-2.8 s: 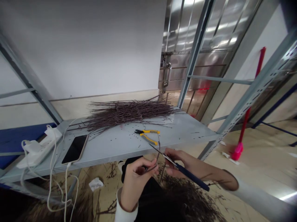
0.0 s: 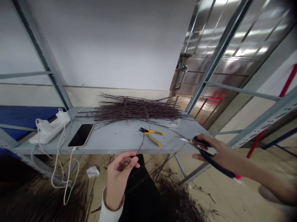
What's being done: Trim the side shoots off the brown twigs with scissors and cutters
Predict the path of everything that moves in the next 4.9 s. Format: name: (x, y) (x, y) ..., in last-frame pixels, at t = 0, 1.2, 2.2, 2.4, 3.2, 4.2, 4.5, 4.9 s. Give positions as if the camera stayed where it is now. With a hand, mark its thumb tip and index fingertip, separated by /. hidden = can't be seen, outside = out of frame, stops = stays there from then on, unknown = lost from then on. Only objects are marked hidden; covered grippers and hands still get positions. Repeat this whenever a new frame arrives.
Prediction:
dark-handled scissors: (203, 151) (177, 134) stops
yellow-handled cutters: (151, 134) (151, 133) (161, 153) (163, 154) (157, 150) (160, 163) (158, 155) (157, 149)
branched brown twig: (132, 162) (130, 159) (136, 158) (138, 159) (139, 159) (143, 162) (136, 159) (142, 166)
left hand: (137, 157)/(136, 154) (132, 158)/(132, 154) (136, 157)/(138, 153) (140, 159)/(142, 155) (142, 157)/(143, 157) (144, 159)/(145, 161) (140, 157)/(142, 155) (148, 160)/(146, 153)
right hand: (191, 153)/(195, 144) (154, 141)/(155, 133) (165, 164)/(158, 153) (164, 165)/(157, 154) (156, 157)/(157, 146) (163, 168)/(155, 175) (156, 160)/(154, 160) (157, 154)/(158, 145)

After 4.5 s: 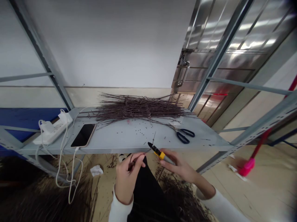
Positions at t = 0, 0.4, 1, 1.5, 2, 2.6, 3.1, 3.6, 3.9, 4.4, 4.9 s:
yellow-handled cutters: (161, 155) (160, 149) (156, 161) (160, 163) (160, 149) (154, 153) (158, 158) (158, 152) (158, 152) (160, 157) (165, 153)
branched brown twig: (138, 159) (145, 166) (138, 163) (142, 164) (148, 167) (141, 161) (140, 161) (143, 158) (141, 157) (143, 160) (143, 161)
left hand: (143, 157)/(144, 155) (151, 160)/(149, 152) (144, 158)/(145, 150) (146, 162)/(149, 156) (154, 159)/(155, 151) (147, 155)/(146, 150) (146, 156)/(149, 154) (147, 154)/(148, 151) (146, 154)/(148, 154) (149, 156)/(151, 158) (149, 155)/(152, 156)
right hand: (159, 160)/(157, 159) (160, 154)/(161, 144) (153, 165)/(149, 168) (162, 169)/(158, 175) (161, 155)/(160, 147) (147, 159)/(148, 161) (159, 170)/(156, 171) (154, 160)/(152, 155) (156, 160)/(153, 154) (155, 166)/(155, 162) (164, 158)/(164, 149)

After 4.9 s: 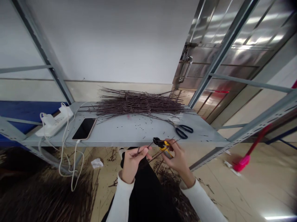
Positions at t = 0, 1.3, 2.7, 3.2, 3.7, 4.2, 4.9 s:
yellow-handled cutters: (164, 146) (188, 138) (153, 128) stops
branched brown twig: (142, 153) (135, 154) (144, 161) (140, 165) (122, 157) (123, 148) (137, 147)
left hand: (148, 147)/(151, 148) (136, 140)/(137, 139) (134, 142)/(135, 140) (133, 145)/(137, 143) (104, 155)/(108, 144) (117, 157)/(115, 147) (139, 148)/(135, 151)
right hand: (163, 152)/(163, 143) (182, 137)/(183, 138) unknown

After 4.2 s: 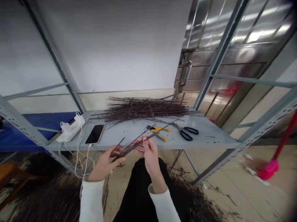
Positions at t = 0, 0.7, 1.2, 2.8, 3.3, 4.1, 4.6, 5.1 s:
dark-handled scissors: (183, 130) (183, 130) (183, 130) (183, 130) (182, 131) (192, 123) (158, 143) (160, 146)
branched brown twig: (129, 149) (141, 148) (147, 143) (141, 141) (137, 143) (141, 142) stops
left hand: (124, 158)/(122, 148) (143, 148)/(140, 152) (147, 147)/(140, 153) (143, 141)/(141, 144) (141, 144)/(140, 144) (145, 140)/(145, 143) (143, 141)/(143, 142) (146, 143)/(145, 143)
right hand: (143, 137)/(140, 142) (156, 138)/(154, 135) (152, 139)/(153, 139) (153, 141)/(151, 138) (181, 134)/(183, 131) (187, 125)/(195, 123) (156, 148)/(152, 144) (158, 151)/(154, 140)

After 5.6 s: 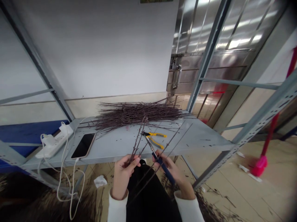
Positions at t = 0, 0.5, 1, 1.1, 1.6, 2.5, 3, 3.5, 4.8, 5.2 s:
dark-handled scissors: (158, 159) (159, 160) (156, 158) (155, 158) (154, 158) (167, 157) (170, 154) (168, 147) hidden (157, 135)
branched brown twig: (134, 157) (135, 159) (134, 158) (134, 158) (133, 157) (141, 158) (140, 158) (141, 158) (136, 142) (137, 142)
left hand: (140, 157)/(140, 157) (142, 159)/(141, 159) (142, 158)/(140, 158) (141, 157)/(140, 158) (139, 156)/(140, 157) (146, 158)/(145, 162) (145, 157)/(146, 159) (145, 157)/(146, 160) (142, 139)/(140, 140) (142, 140)/(141, 140)
right hand: (155, 163)/(154, 159) (152, 162)/(155, 161) (149, 158)/(156, 163) (148, 158)/(155, 163) (146, 159)/(154, 164) (158, 157)/(162, 156) (163, 157)/(169, 156) (161, 151)/(171, 149) unknown

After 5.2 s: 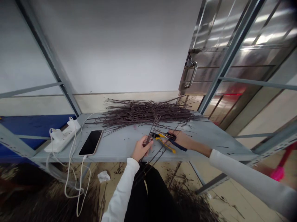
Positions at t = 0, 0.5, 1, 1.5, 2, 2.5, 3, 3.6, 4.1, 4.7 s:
dark-handled scissors: (170, 138) (174, 144) (169, 154) (169, 157) (173, 157) (198, 141) (193, 139) stops
right hand: (165, 141)/(169, 140) (170, 143)/(175, 143) (165, 150)/(169, 153) (163, 153)/(169, 158) (167, 157)/(175, 162) (197, 144)/(202, 147) (169, 145)/(169, 137) (168, 146)/(166, 138) (171, 148)/(166, 139) (169, 147)/(166, 138)

